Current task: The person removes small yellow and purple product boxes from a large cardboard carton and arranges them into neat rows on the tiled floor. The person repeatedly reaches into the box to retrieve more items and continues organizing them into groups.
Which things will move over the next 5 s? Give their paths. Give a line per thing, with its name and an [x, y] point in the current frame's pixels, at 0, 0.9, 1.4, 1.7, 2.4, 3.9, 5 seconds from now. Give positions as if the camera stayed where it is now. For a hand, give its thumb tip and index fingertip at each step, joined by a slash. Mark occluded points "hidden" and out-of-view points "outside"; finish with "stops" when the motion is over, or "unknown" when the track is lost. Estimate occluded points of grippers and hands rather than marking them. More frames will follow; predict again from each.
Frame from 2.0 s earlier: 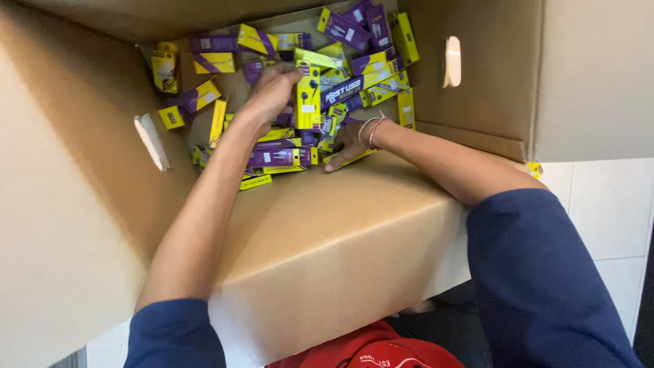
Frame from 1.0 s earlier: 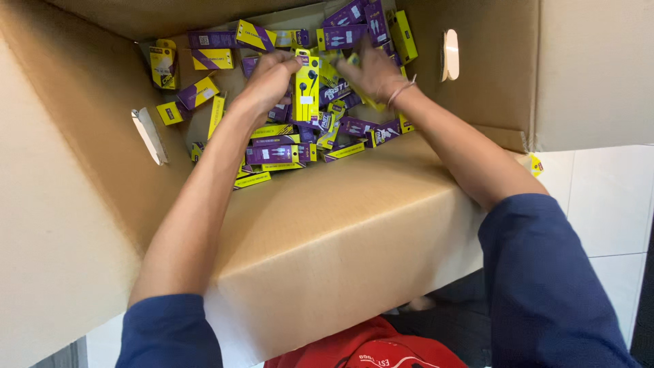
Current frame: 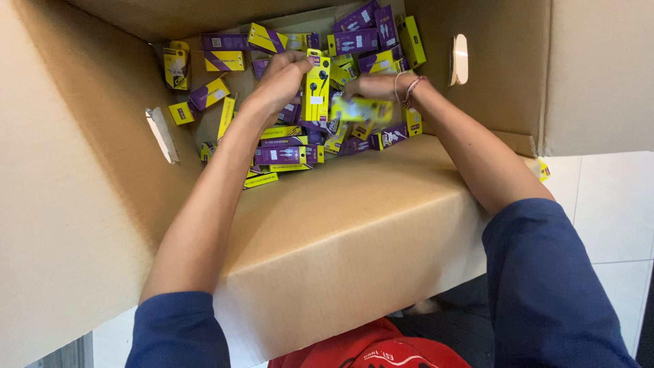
stack of yellow earphone boxes: [317, 86] [321, 83] [318, 80] [318, 82] [321, 85] [297, 67] [296, 81]
yellow earphone box: [413, 42] [413, 42] [402, 55] [393, 68] [381, 82] hidden hidden
left hand: [315, 64]/[317, 63] [320, 61]/[322, 60] [318, 60]/[322, 59] [319, 58]/[312, 56] [313, 58]/[321, 70] [313, 73]/[287, 36] [310, 85]/[277, 37]
right hand: [342, 98]/[353, 114] [401, 72]/[413, 55] [404, 79]/[414, 53] [388, 55]/[403, 54] [355, 105]/[357, 74] [316, 153]/[288, 149] [351, 131]/[355, 117]

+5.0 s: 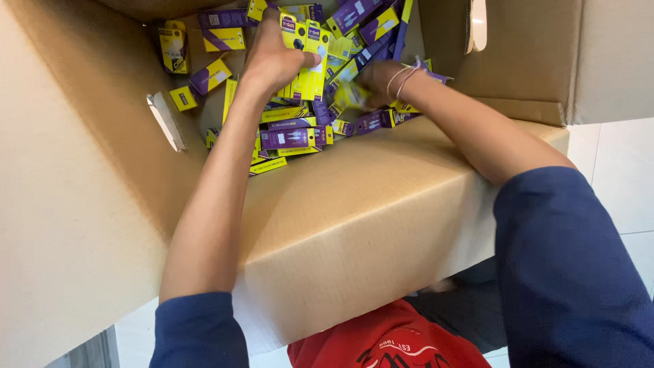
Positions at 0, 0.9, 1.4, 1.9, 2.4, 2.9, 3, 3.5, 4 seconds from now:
stack of yellow earphone boxes: [305, 59] [299, 56] [303, 48] [304, 49] [294, 53] [243, 119] [245, 123] [262, 122] [268, 120]
long purple and yellow Fast USB box: [370, 53] [382, 61] [382, 61] [382, 61] hidden hidden hidden hidden hidden
left hand: [321, 63]/[282, 11] [317, 57]/[283, 14] [320, 48]/[289, 13] [321, 49]/[289, 14] [312, 55]/[272, 12] [250, 126]/[235, 71] [251, 123]/[239, 73] [252, 122]/[250, 74] [256, 123]/[256, 88]
right hand: [363, 111]/[366, 96] [307, 156]/[291, 118] [304, 123]/[283, 100] [368, 114]/[327, 101] [299, 151]/[271, 139] [241, 191]/[200, 184] [240, 181]/[230, 183] [275, 177]/[259, 165] [263, 182]/[260, 182]

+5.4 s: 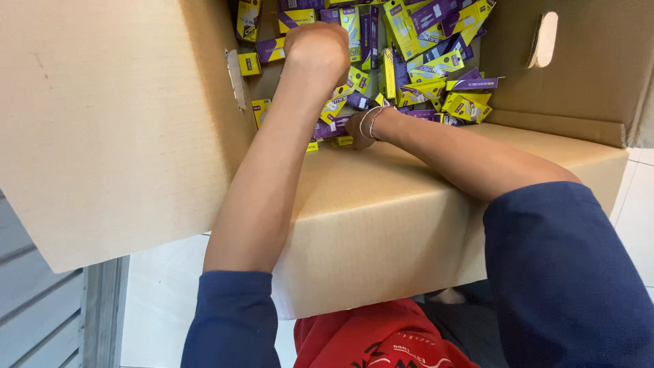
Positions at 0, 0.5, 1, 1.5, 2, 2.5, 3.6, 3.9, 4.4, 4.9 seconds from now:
stack of yellow earphone boxes: hidden hidden hidden hidden [333, 89] hidden [285, 103] [297, 103] [306, 112] [305, 116]
bunch of yellow and purple charger boxes: hidden hidden hidden hidden hidden hidden [341, 18] [329, 17] [319, 38] [268, 34]
left hand: [325, 86]/[331, 66] [325, 84]/[328, 59] [323, 94]/[327, 50] [336, 83]/[336, 61] [325, 80]/[328, 40] [347, 121]/[341, 112] [327, 118]/[317, 112] [333, 105]/[324, 99] [335, 114]/[324, 97] [353, 103]/[325, 97]
right hand: [354, 151]/[359, 143] [347, 158]/[338, 128] [318, 152]/[312, 144] [318, 166]/[321, 153] [324, 146]/[307, 120] [342, 74]/[326, 59] [347, 32]/[325, 11] [345, 30]/[313, 16] [289, 27]/[298, 36] [272, 57]/[246, 6]

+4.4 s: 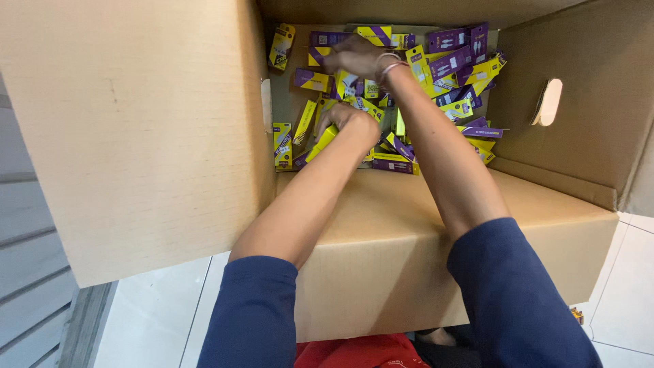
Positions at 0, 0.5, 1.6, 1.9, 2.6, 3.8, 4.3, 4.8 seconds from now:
stack of yellow earphone boxes: [322, 144] [321, 148] [318, 144] [316, 135] [403, 81] [391, 88] [394, 82] [407, 75]
bunch of yellow and purple charger boxes: [345, 84] [299, 73] [339, 82] [381, 60] [474, 90] [461, 124] hidden hidden
left hand: [350, 150]/[340, 132] [367, 142]/[342, 133] [353, 157]/[339, 135] [357, 141]/[341, 131] [433, 58]/[403, 54] [440, 62]/[426, 72] [454, 44]/[436, 39] [459, 43]/[439, 48]
right hand: [320, 72]/[327, 79] [300, 94]/[282, 47] [342, 106]/[339, 72] [380, 99]/[384, 50] [471, 104]/[445, 86] [425, 94]/[409, 91] [327, 109]/[324, 75] [323, 127]/[325, 103]

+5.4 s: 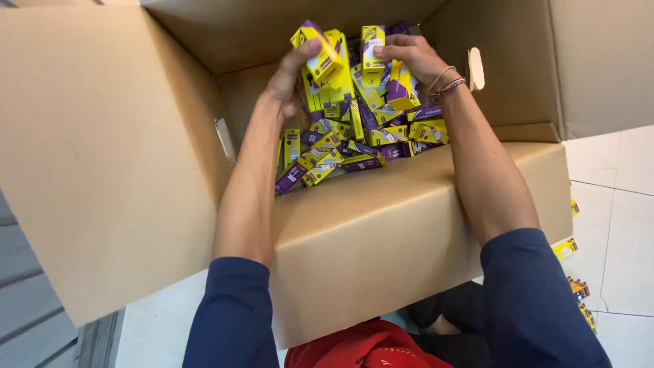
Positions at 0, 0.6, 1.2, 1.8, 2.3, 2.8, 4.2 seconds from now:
stack of yellow earphone boxes: [327, 74] [341, 56] [329, 53] [329, 53] [334, 56] [327, 59] [341, 78]
bunch of yellow and purple charger boxes: [393, 74] [383, 97] [400, 85] [404, 114] [391, 107] [380, 101] [452, 73]
left hand: [322, 47]/[338, 54] [291, 27]/[335, 14] [276, 13]/[324, 9] [272, 14]/[310, 26] [277, 22]/[324, 15] [268, 24]/[312, 19] [307, 43]/[334, 44]
right hand: [370, 55]/[368, 53] [352, 67]/[345, 60] [377, 50]/[373, 68] [382, 110]/[373, 108] [300, 119]/[303, 122] [367, 100]/[382, 86] [432, 40]/[424, 65]

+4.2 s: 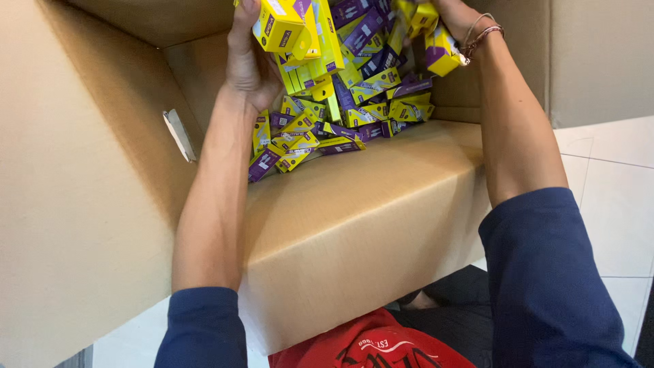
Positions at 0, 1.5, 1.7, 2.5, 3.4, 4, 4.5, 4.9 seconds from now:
stack of yellow earphone boxes: [305, 49] hidden [299, 74] [446, 99] [627, 353] [501, 269] [473, 248] [478, 242]
bunch of yellow and purple charger boxes: [434, 36] [421, 91] [422, 89] [563, 74] outside [498, 284] [481, 264] [485, 253]
right hand: outside/[403, 23] [384, 87]/[376, 92] [387, 78]/[387, 80] [642, 31]/[508, 43] outside/[624, 340] [527, 282]/[505, 265] [503, 259]/[482, 248] [512, 250]/[485, 231]

